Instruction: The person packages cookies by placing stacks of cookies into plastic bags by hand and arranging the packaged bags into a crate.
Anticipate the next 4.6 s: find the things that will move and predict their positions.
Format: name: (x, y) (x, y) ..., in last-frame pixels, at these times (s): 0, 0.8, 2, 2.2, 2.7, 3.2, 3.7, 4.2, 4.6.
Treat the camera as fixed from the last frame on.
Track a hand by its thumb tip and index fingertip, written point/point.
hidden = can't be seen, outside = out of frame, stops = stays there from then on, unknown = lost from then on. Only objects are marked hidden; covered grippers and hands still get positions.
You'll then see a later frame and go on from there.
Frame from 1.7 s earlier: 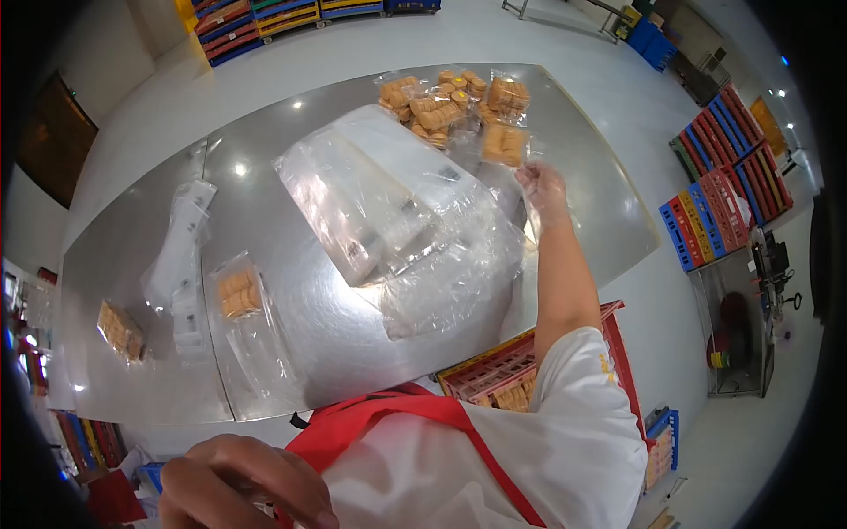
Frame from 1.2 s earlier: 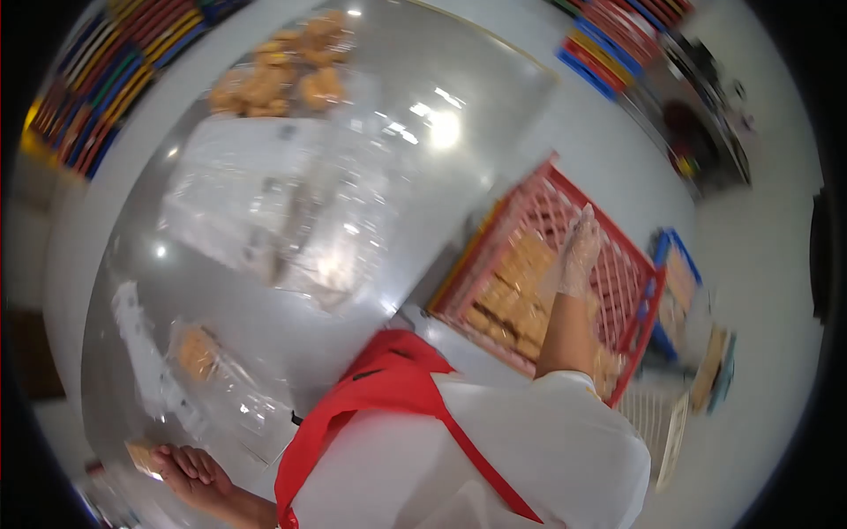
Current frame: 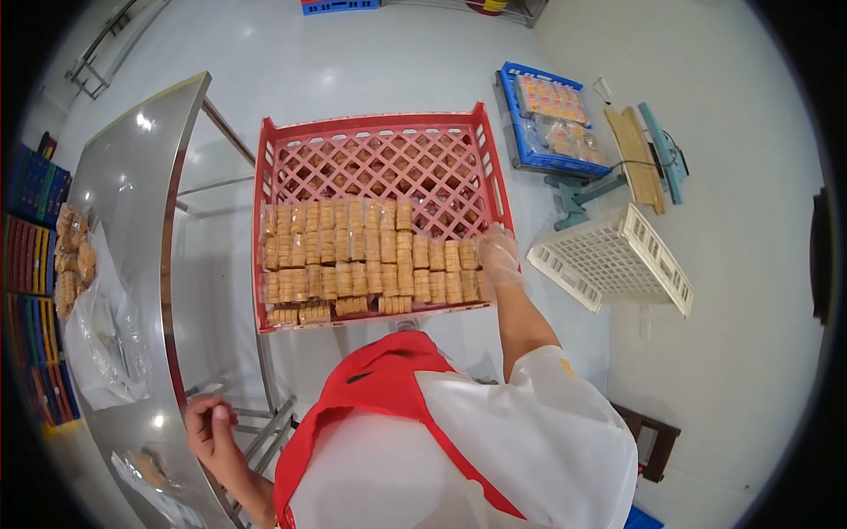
row of wrapped cookie packs: (360, 216) (360, 216) (358, 227) (360, 229) (362, 206) (251, 241) (182, 451) (166, 484) (159, 493)
left hand: (217, 406)/(217, 401) (352, 211)/(331, 200) (339, 211)/(329, 210) (339, 218)/(333, 220) (339, 191)/(334, 193) (224, 294)/(215, 286) (185, 512)/(176, 514) outside outside
right hand: (484, 237)/(493, 228) (392, 212)/(404, 198) (377, 212)/(394, 206) (379, 213)/(398, 208) (390, 201)/(394, 196) (284, 202)/(260, 181) (161, 466)/(136, 461) (137, 495)/(108, 489) (132, 509)/(101, 492)

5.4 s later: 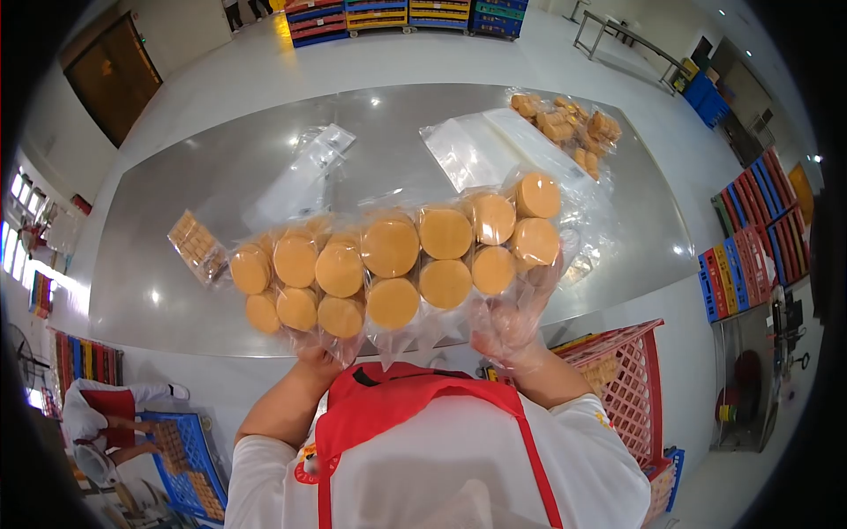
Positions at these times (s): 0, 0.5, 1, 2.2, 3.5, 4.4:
row of wrapped cookie packs: (394, 262) (388, 237) (414, 292) (405, 275) (405, 290) (398, 267)
left hand: (359, 309)/(347, 315) (341, 301)/(327, 316) (370, 279)/(365, 287) (348, 289)/(320, 261) (366, 331)/(334, 283) (349, 306)/(326, 269)
right hand: (473, 296)/(476, 276) (476, 274)/(475, 282) (477, 282)/(473, 286) (470, 281)/(484, 249) (466, 294)/(476, 260) (458, 314)/(490, 227)

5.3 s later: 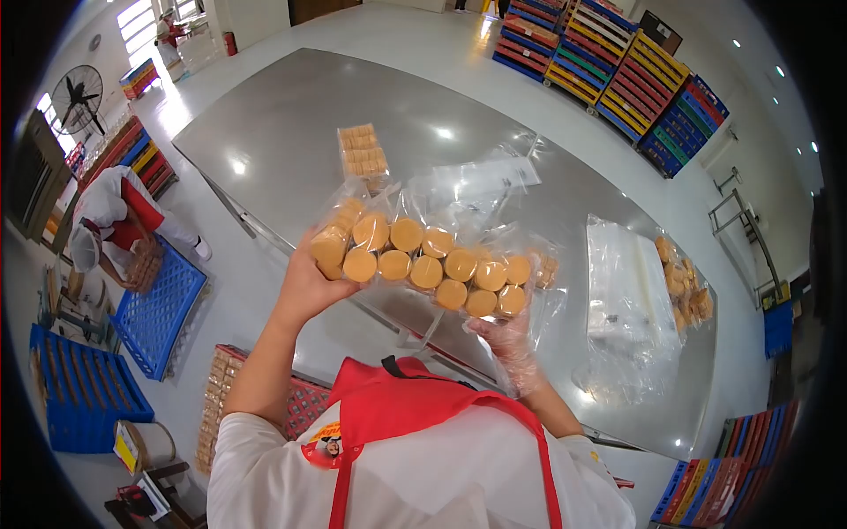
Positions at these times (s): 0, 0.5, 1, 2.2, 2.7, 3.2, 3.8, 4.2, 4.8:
row of wrapped cookie packs: (421, 262) (421, 249) (432, 243) stops
small wrapped cookie pack: hidden (361, 226) (345, 223) (568, 326) (493, 389) (479, 379) (490, 386) (501, 376) (490, 386)
left hand: (368, 280)/(345, 225) (377, 252)/(366, 218) (349, 242)/(339, 212) (543, 341)/(561, 307) (489, 388)/(504, 369) (473, 379)/(480, 354) (484, 364)/(481, 356) (487, 347)/(483, 341) (489, 355)/(487, 359)
right hand: (469, 327)/(521, 262) (455, 275)/(487, 243) (476, 305)/(513, 277) (622, 341)/(649, 308) (504, 380)/(513, 370) (511, 368)/(512, 368) (524, 356)/(515, 359) (526, 348)/(527, 347) (511, 350)/(501, 357)

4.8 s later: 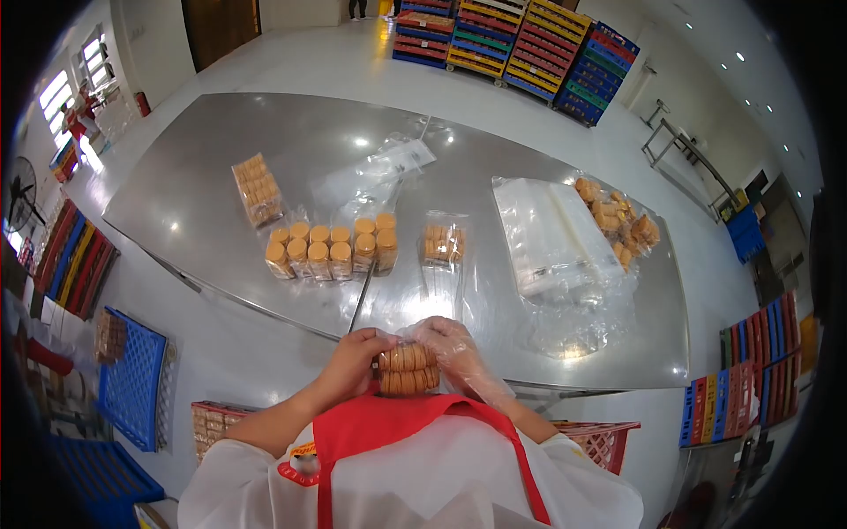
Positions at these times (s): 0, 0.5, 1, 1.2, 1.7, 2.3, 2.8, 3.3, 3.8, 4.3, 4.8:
long clear bag of cookies: (443, 253) (443, 253) (443, 253) (443, 253) (443, 253) (443, 253) (448, 253) (453, 249) (441, 284) (450, 296) (447, 288)
small wrapped cookie pack: (406, 369) (405, 373) (403, 372) (401, 371) (412, 366) (513, 346) (541, 349) (502, 325) (476, 307) (452, 292) (445, 278)
left hand: (393, 338)/(395, 344) (408, 340)/(409, 339) (386, 346)/(394, 342) (385, 345)/(398, 342) (394, 359)/(408, 350) (468, 339)/(475, 322) (454, 316)/(462, 307) (482, 294)/(515, 285) (487, 353)/(506, 337) (491, 379)/(525, 342) (491, 390)/(515, 364)
right hand: (416, 329)/(412, 339) (416, 332)/(409, 344) (412, 343)/(408, 344) (414, 347)/(405, 346) (427, 363)/(420, 350) (523, 346)/(534, 316) (543, 356)/(558, 328) (488, 334)/(526, 302) (493, 313)/(478, 301) (470, 288)/(457, 275) (471, 287)/(464, 291)

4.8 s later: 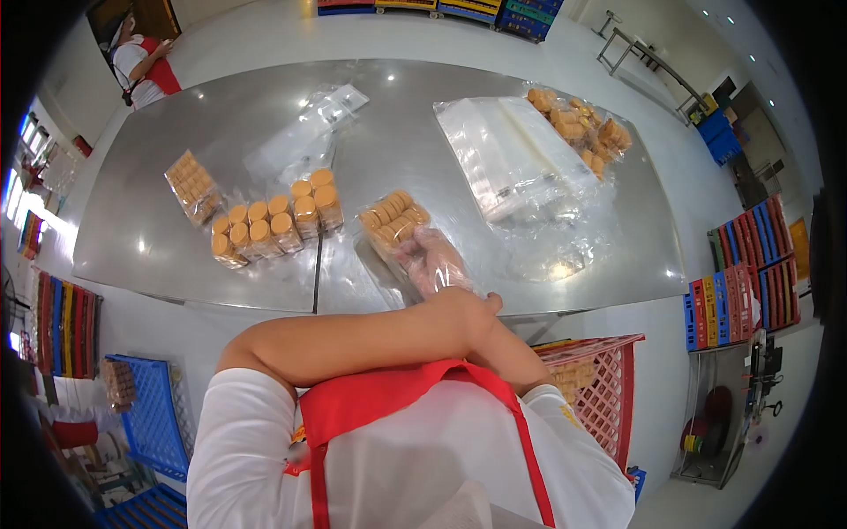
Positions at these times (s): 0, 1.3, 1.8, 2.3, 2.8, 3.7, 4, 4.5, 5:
long clear bag of cookies: (398, 233) (399, 191) (403, 178) stops
small wrapped cookie pack: (396, 222) (396, 179) (397, 161) stops
small wrapped cookie pack: (327, 197) (327, 197) (347, 183) (365, 171) (376, 259) (370, 272) (377, 282) (375, 326) (377, 334)
left hand: (469, 338)/(490, 303) (388, 200)/(372, 192) (332, 155)/(309, 148) (367, 183)/(365, 168) (335, 246)/(348, 204) (344, 271)/(341, 258) (352, 267)/(360, 254) (359, 294)/(358, 297) (345, 319)/(359, 304)
right hand: (425, 226)/(419, 232) (388, 200)/(378, 195) (455, 255)/(455, 255) (468, 269)/(468, 268) (465, 243)/(464, 217) (393, 248)/(390, 240) (398, 253)/(393, 245) (369, 288)/(364, 290) (372, 303)/(368, 305)

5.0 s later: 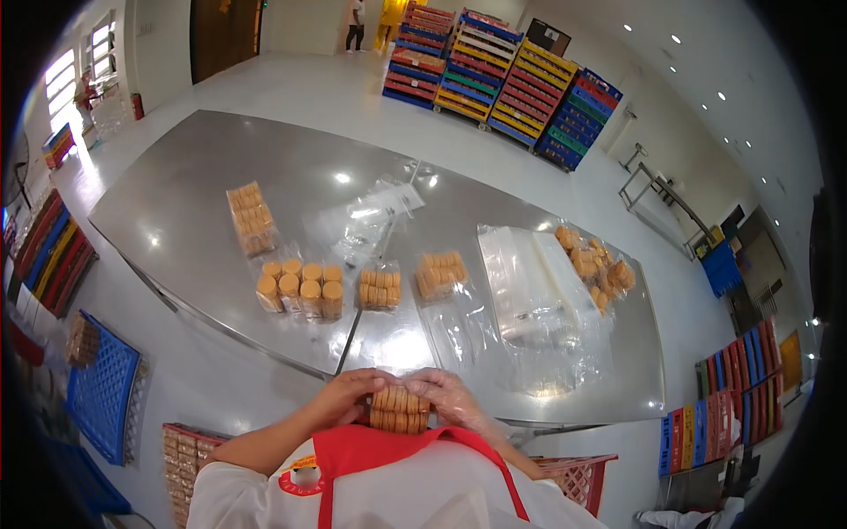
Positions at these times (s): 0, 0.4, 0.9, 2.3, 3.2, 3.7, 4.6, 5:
long clear bag of cookies: (446, 287) (446, 287) (446, 287) (445, 285) (449, 291) (445, 314) (494, 296) (473, 285)
small wrapped cookie pack: (441, 271) (441, 271) (441, 271) (441, 271) (444, 285) (441, 299) (498, 275) (475, 269)
small wrapped cookie pack: (400, 409) (400, 413) (402, 393) (503, 406) (523, 367) (479, 347) (499, 302) (477, 278)
left hand: (383, 389)/(395, 380) (381, 399)/(395, 391) (398, 364)/(406, 369) (465, 363)/(466, 355) (495, 350)/(517, 334) (492, 386)/(511, 365) (481, 360)/(487, 345) (466, 380)/(465, 368)
right hand: (411, 381)/(401, 382) (422, 394)/(405, 393) (406, 406)/(410, 375) (519, 422)/(520, 387) (511, 390)/(546, 357) (498, 361)/(487, 342) (494, 307)/(506, 287) (457, 320)/(464, 293)

